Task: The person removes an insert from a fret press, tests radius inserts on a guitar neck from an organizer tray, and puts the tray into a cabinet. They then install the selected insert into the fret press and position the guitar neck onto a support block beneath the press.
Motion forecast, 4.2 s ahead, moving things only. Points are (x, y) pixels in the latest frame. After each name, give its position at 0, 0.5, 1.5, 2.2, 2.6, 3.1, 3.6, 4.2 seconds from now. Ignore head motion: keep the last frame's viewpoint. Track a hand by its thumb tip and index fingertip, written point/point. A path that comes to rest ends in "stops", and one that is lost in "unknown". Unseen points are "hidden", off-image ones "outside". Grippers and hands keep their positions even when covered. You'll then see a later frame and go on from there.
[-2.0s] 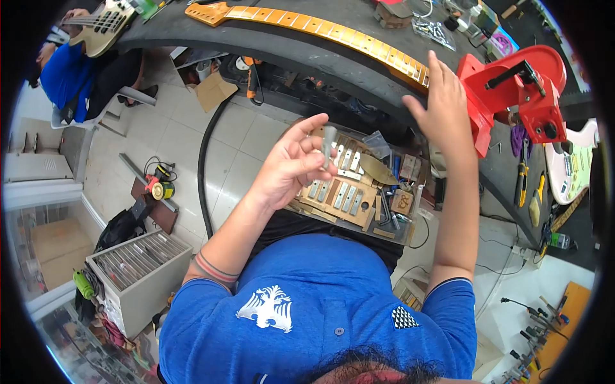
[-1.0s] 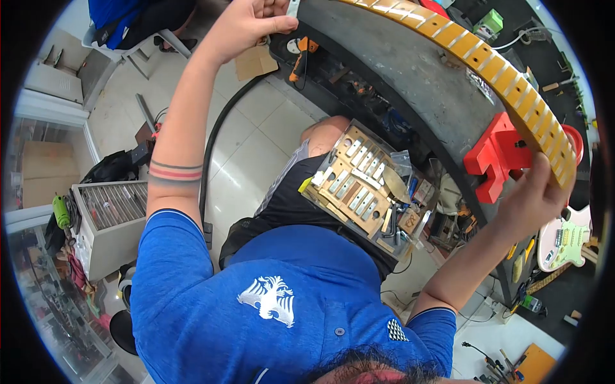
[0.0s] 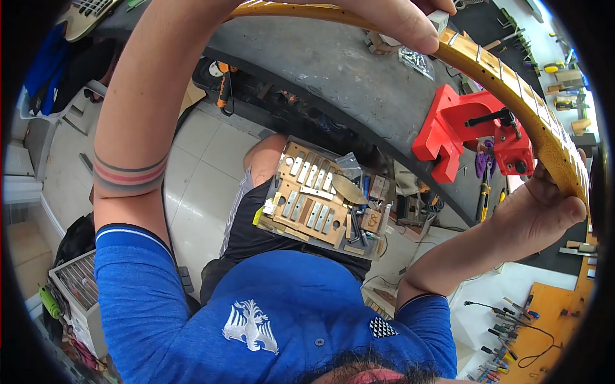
maple guitar neck: (461, 52) (459, 52) (453, 34) (460, 49) (476, 57) stops
metal radius insert: (437, 21) (441, 21) (449, 23) (480, 33) (485, 39) stops
left hand: (427, 75)/(453, 26) (463, 40)/(449, 34) (437, 19)/(437, 25) (488, 45)/(477, 29) (484, 48)/(469, 42) (487, 56)/(469, 44) stops

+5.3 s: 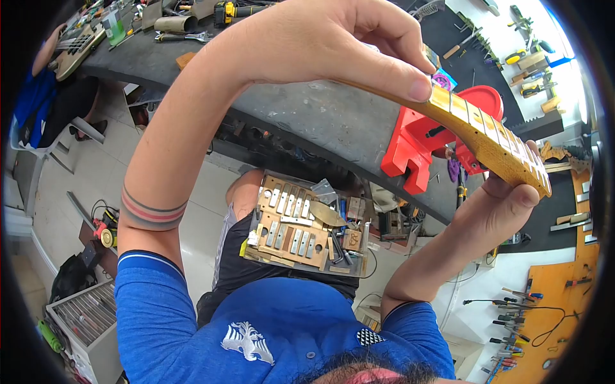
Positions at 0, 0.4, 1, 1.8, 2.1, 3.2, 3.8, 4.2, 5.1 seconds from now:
maple guitar neck: (423, 104) (431, 111) (334, 69) (300, 61) (305, 59) (297, 59) (314, 64) (324, 73) (266, 90)
metal radius insert: hidden hidden (235, 29) (225, 52) (228, 51) (228, 53) hidden hidden (261, 58)
left hand: (436, 94)/(426, 83) (471, 101)/(453, 84) (212, 31)/(232, 17) (196, 61)/(218, 37) (197, 63)/(216, 41) (198, 62)/(216, 44) (256, 43)/(242, 40) (255, 13)/(252, 25) (189, 72)/(202, 64)
right hand: (540, 199)/(530, 149) (538, 202)/(531, 152) (539, 204)/(533, 157) (559, 172)/(568, 146) (558, 170)/(567, 140) (557, 178)/(567, 139) (545, 206)/(541, 162) (525, 197)/(511, 161) (349, 140)/(366, 118)

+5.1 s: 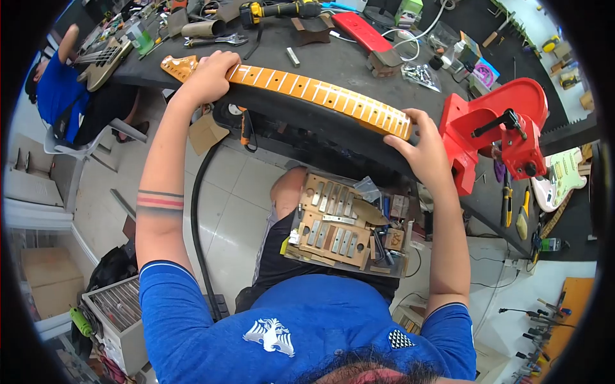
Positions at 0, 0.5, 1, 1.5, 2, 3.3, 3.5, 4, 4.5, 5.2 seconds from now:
maple guitar neck: (303, 88) (230, 127) stops
clear organizer tray of inserts: (348, 224) (348, 224) (350, 226) (366, 251) (384, 371) outside outside outside outside outside
left hand: (221, 76)/(234, 67) (224, 115)/(230, 96) (308, 210)/(293, 212) (341, 200)/(325, 201) (425, 290)/(418, 288) (377, 288)/(377, 281) (377, 288)/(377, 281) (377, 288)/(377, 281) (376, 283)/(376, 277) (379, 283)/(377, 275)
right hand: (390, 139)/(407, 114) (420, 186)/(426, 170) (407, 227)/(407, 231) (425, 285)/(405, 274) outside outside outside outside outside outside

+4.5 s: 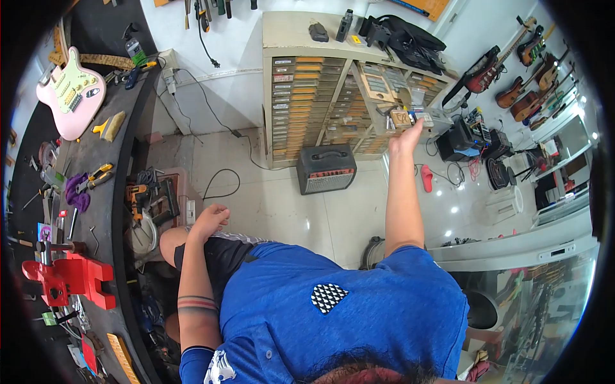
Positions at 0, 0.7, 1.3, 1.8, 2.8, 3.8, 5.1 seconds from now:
metal radius insert: (121, 359) (121, 359) (121, 359) (121, 359) (121, 359) (121, 359) (140, 342)
clear organizer tray of inserts: (394, 99) (377, 100) (377, 100) (377, 100) hidden hidden hidden
small metal bolt: (120, 174) (120, 174) (120, 174) (120, 174) (120, 174) hidden (138, 161)
left hand: (228, 211)/(227, 211) (228, 209)/(227, 211) (204, 207)/(203, 203) (203, 284)/(199, 281) (189, 279)/(183, 272) (178, 276)/(172, 275) (100, 295)/(94, 287)
right hand: (422, 118)/(409, 111) (420, 129)/(406, 117) (255, 178)/(250, 172) (202, 233)/(211, 229) (196, 236)/(191, 243) (219, 265)/(219, 265) (120, 155)/(119, 151)

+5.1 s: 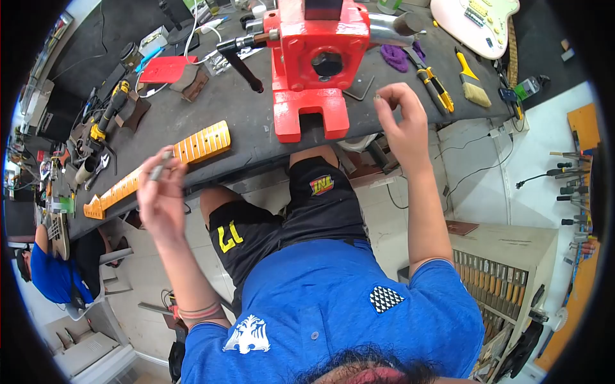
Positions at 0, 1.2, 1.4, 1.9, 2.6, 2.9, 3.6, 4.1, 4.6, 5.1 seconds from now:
metal radius insert: (160, 166) (277, 99) (265, 96) (259, 85) (319, 75) (334, 72) hidden hidden hidden hidden
small metal bolt: (378, 96) (303, 100) (293, 85) (285, 63) hidden hidden hidden hidden hidden hidden
left hand: (147, 182)/(156, 153) (311, 111)/(303, 105) (307, 109)/(309, 99) (307, 99)/(305, 86) (314, 103)/(297, 81) (319, 105)/(300, 73) (290, 130)/(284, 118) (280, 129)/(272, 110) (278, 126)/(272, 105) (276, 126)/(269, 105)
right hand: (377, 102)/(381, 97) (340, 105)/(340, 95) (347, 96)/(347, 86) (343, 81)/(338, 74) (333, 80)/(330, 71) (339, 72)/(329, 67) (331, 76)/(322, 79) (341, 76)/(334, 75) (337, 74)/(328, 79) (339, 76)/(329, 82)

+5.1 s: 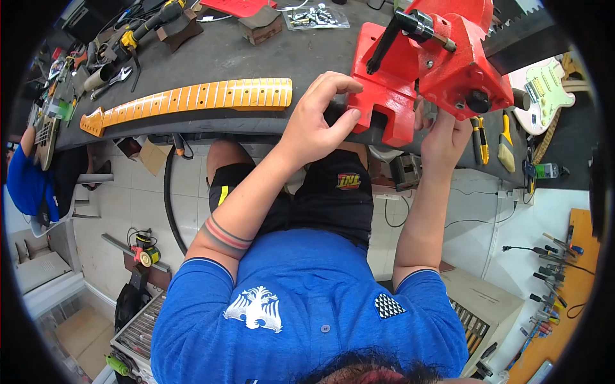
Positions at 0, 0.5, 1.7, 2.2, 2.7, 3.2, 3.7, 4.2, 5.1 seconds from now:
small metal bolt: hidden hidden (452, 106) hidden hidden hidden hidden (469, 105) (452, 106)
left hand: (356, 112)/(359, 88) (355, 112)/(359, 89) (358, 110)/(361, 86) (356, 110)/(361, 86) (356, 110)/(359, 86) (357, 110)/(359, 85) (355, 111)/(360, 89) (428, 135)/(424, 87) (426, 109)/(424, 81)
right hand: (438, 98)/(427, 98) (441, 95)/(428, 96) (458, 115)/(464, 112) (449, 110)/(451, 105) (450, 114)/(452, 109) (449, 107)/(451, 102) (454, 107)/(439, 105) (472, 108)/(462, 100) (463, 112)/(445, 110)

